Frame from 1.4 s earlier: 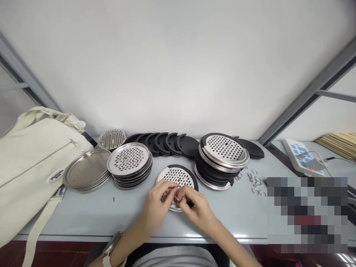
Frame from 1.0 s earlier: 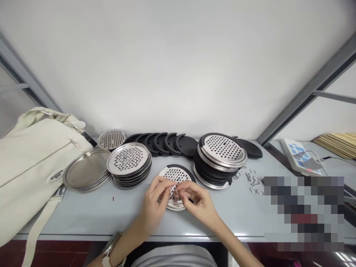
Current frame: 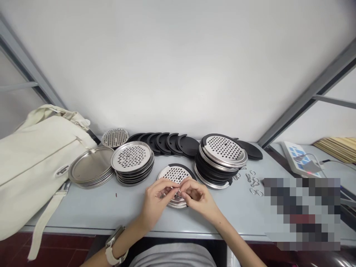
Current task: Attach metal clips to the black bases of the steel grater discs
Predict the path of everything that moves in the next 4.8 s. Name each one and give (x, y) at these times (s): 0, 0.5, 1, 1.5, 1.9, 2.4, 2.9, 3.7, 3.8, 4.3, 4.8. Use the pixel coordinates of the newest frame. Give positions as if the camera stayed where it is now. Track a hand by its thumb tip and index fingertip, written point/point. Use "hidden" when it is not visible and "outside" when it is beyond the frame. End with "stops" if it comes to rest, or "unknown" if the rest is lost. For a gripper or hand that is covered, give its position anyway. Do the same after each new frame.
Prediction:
left hand: (176, 188)/(179, 187) (176, 191)/(182, 191) (176, 190)/(182, 189) (174, 186)/(177, 183) (174, 187)/(175, 185) (174, 188)/(176, 188) (172, 195)/(181, 196) (178, 199)/(184, 196) (177, 198)/(183, 197) (181, 205)/(186, 203) (176, 202)/(183, 199)
right hand: (181, 193)/(180, 195) (182, 195)/(182, 198) (183, 194)/(183, 196) (184, 191)/(182, 193) (185, 189)/(184, 192) (184, 191)/(181, 195) (183, 192)/(178, 195) (182, 190)/(181, 193) (183, 189)/(180, 191) (183, 186)/(184, 188) (184, 188)/(182, 188)

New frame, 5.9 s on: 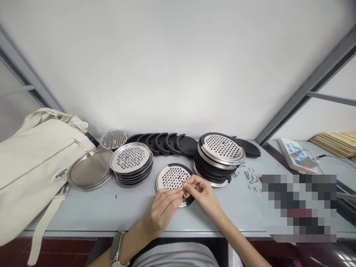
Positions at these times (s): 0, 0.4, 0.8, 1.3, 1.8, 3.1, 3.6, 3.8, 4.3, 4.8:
small metal clip: (183, 188) (184, 187) (182, 188) (179, 188) (176, 190) (184, 176) (186, 182) (186, 181) (182, 181) (183, 182)
left hand: (178, 202)/(185, 201) (179, 204)/(185, 202) (177, 202)/(184, 201) (172, 193)/(175, 191) (172, 191)/(172, 188) (184, 173)/(181, 174) (184, 187)/(186, 187) (182, 184)/(186, 183) (183, 180)/(182, 180) (186, 186)/(185, 187)
right hand: (184, 184)/(185, 188) (184, 184)/(184, 188) (182, 186)/(182, 187) (181, 186)/(182, 188) (180, 192)/(178, 193) (189, 179)/(186, 178) (188, 179)/(188, 180) (189, 177)/(190, 177) (184, 182)/(185, 182) (184, 182)/(184, 185)

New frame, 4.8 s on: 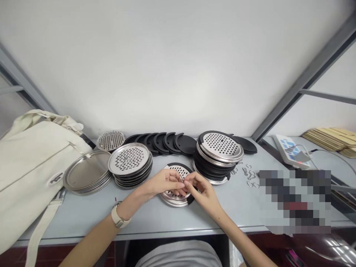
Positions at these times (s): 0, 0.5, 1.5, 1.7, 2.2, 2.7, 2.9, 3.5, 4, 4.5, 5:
steel grater disc with black base: (177, 185) (177, 185) (177, 185) (177, 184) (175, 214) (179, 194) (178, 188) (180, 188) (181, 188) (181, 190) (179, 191)
small metal clip: (184, 181) (187, 181) (188, 177) (197, 177) (200, 180) (204, 178) (202, 178) (202, 178) (201, 178) (201, 179) (200, 181)
left hand: (188, 185)/(185, 186) (185, 175)/(181, 180) (184, 180)/(182, 170) (185, 226)/(190, 182) (180, 246)/(190, 221) (177, 201)/(179, 191) (169, 169)/(169, 174) stops
right hand: (185, 181)/(185, 184) (187, 184)/(188, 186) (191, 178)/(190, 177) (200, 180)/(199, 179) (203, 183)/(203, 184) (208, 180)/(207, 180) (206, 183)/(204, 179) (205, 182)/(202, 179) (204, 183)/(199, 178) (204, 184)/(198, 179) (203, 184)/(196, 182)

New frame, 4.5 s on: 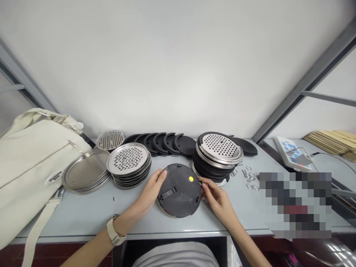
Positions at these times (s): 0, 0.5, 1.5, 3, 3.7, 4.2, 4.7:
steel grater disc with black base: (179, 191) (177, 192) (179, 195) (172, 192) (174, 191) (166, 191) (166, 190)
small metal clip: (200, 180) (199, 182) (199, 182) (175, 169) (177, 162) (183, 175) (178, 173)
left hand: (168, 171)/(170, 176) (168, 171)/(170, 174) (180, 224)/(185, 190) (173, 215)/(173, 203) (178, 177)/(187, 172) (166, 175)/(177, 171) (166, 176)/(177, 171)
right hand: (203, 185)/(196, 180) (201, 186)/(194, 183) (202, 186)/(197, 182) (177, 167)/(174, 170) (183, 164)/(177, 162) (184, 175)/(179, 176) (183, 172)/(179, 172)

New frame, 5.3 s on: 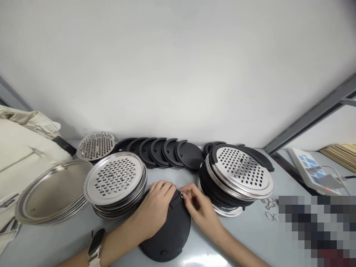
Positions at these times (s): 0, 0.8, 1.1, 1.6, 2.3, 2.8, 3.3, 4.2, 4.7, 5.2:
small metal clip: (182, 195) (181, 193) (182, 194) (181, 195) (181, 195) (182, 196) (183, 197) (184, 198) (185, 200) (186, 202)
left hand: (165, 200)/(179, 195) (165, 200)/(176, 200) (163, 202)/(178, 195) (161, 197)/(176, 194) (159, 195)/(170, 191) (159, 195)/(171, 191) (160, 195)/(172, 192) (165, 196)/(178, 183) (172, 201)/(188, 192) (178, 204)/(190, 194)
right hand: (183, 194)/(182, 195) (184, 193)/(181, 192) (186, 197)/(183, 200) (185, 196)/(181, 199) (185, 197)/(181, 199) (185, 199)/(189, 206) (186, 202)/(192, 211) (187, 200)/(192, 212) (186, 204)/(186, 212) (187, 204)/(189, 216)

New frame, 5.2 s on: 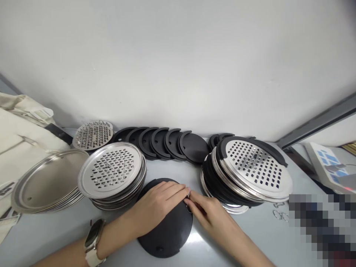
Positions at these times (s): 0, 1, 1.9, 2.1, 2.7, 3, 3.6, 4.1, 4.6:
steel grater disc with black base: (165, 217) (164, 218) (164, 218) (164, 218) (164, 218) (163, 220) (164, 222) (162, 232) (165, 224)
small metal clip: (187, 197) (187, 194) (186, 194) (186, 195) (187, 196) (184, 197) (187, 201) (191, 206) (192, 206)
left hand: (178, 200)/(192, 190) (172, 197)/(188, 187) (168, 193)/(185, 188) (169, 191)/(185, 186) (163, 192)/(186, 187) (165, 192)/(184, 189) (163, 192)/(182, 192) (166, 204)/(181, 195) (159, 258)/(185, 219)
right hand: (188, 200)/(189, 211) (190, 198)/(197, 210) (190, 198)/(193, 209) (190, 198)/(192, 208) (191, 200)/(193, 211) (190, 200)/(190, 211) (193, 207)/(194, 219) (194, 210)/(197, 224) (195, 210)/(198, 225)

